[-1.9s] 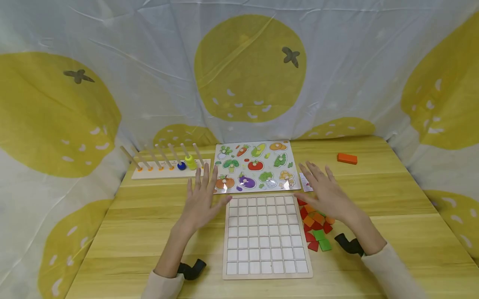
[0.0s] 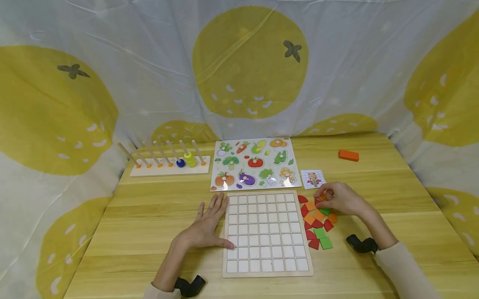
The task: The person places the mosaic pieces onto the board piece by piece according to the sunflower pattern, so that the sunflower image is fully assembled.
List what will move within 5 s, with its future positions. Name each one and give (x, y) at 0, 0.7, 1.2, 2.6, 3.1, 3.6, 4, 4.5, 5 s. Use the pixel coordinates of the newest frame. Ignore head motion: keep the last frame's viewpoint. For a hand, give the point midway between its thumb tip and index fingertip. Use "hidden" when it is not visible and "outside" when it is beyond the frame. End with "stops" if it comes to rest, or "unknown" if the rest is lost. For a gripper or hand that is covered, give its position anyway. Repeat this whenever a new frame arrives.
red triangle mosaic piece: (318, 200) (319, 202) (318, 199) (272, 207) stops
right hand: (312, 204) (313, 204) (312, 201) (268, 208) (266, 208) (266, 208) (267, 206) (299, 197) (308, 206)

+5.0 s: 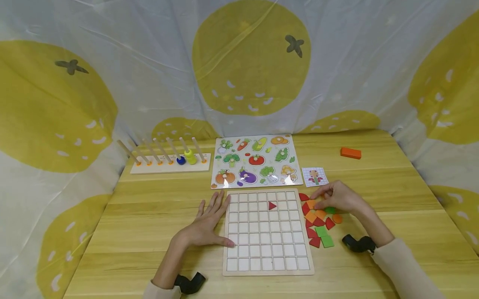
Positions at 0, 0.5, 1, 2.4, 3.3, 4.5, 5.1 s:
orange square mosaic piece: (312, 203) (315, 201) (315, 201) (316, 196) (286, 197) (264, 206) (263, 206)
right hand: (309, 204) (311, 203) (313, 203) (313, 200) (283, 201) (261, 208) (257, 207)

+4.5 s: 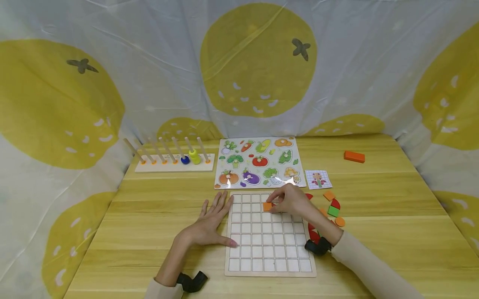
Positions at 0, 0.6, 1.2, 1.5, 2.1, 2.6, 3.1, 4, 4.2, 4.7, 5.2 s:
red triangle mosaic piece: (308, 210) (308, 210) (308, 210) (308, 210) (308, 210) (308, 210) (314, 205) (314, 203) (313, 203) (312, 203) (300, 202)
right hand: (264, 208) (260, 208) (296, 196) (310, 195) (317, 197) (307, 209) (310, 206) (308, 206) (308, 207) (308, 207) (296, 205)

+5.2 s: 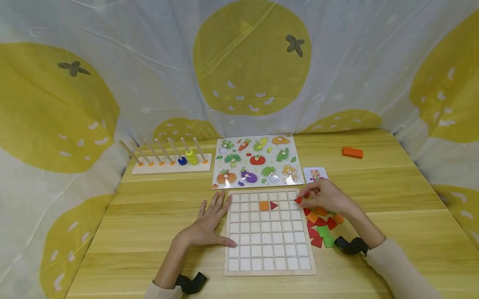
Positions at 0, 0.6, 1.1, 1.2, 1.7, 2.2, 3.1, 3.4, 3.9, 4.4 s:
red triangle mosaic piece: (298, 200) (257, 206) stops
right hand: (295, 204) (253, 209) (251, 209) (251, 209) (251, 209) (251, 209) (300, 195) (311, 200) (318, 212) (317, 209)

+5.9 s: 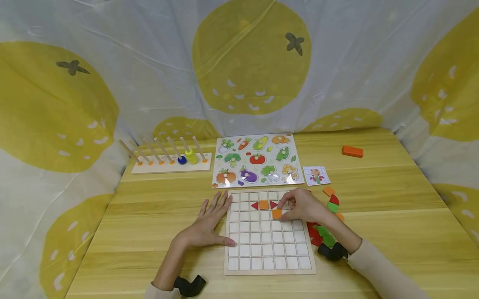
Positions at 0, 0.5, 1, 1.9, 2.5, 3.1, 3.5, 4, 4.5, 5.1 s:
orange circle mosaic piece: (340, 217) (340, 217) (340, 217) (340, 217) (339, 218) (337, 217) (328, 210) (276, 213) (267, 214) (265, 214)
right hand: (275, 216) (273, 216) (272, 216) (318, 203) (336, 219) (333, 219) (324, 212) (273, 213) (262, 215) (261, 216)

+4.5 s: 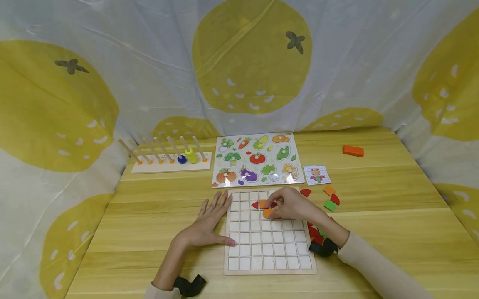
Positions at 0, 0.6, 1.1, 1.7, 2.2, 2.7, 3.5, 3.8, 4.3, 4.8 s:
right hand: (262, 215) (261, 216) (260, 215) (299, 202) (314, 200) (326, 193) (322, 195) (322, 195) (321, 197) (327, 200)

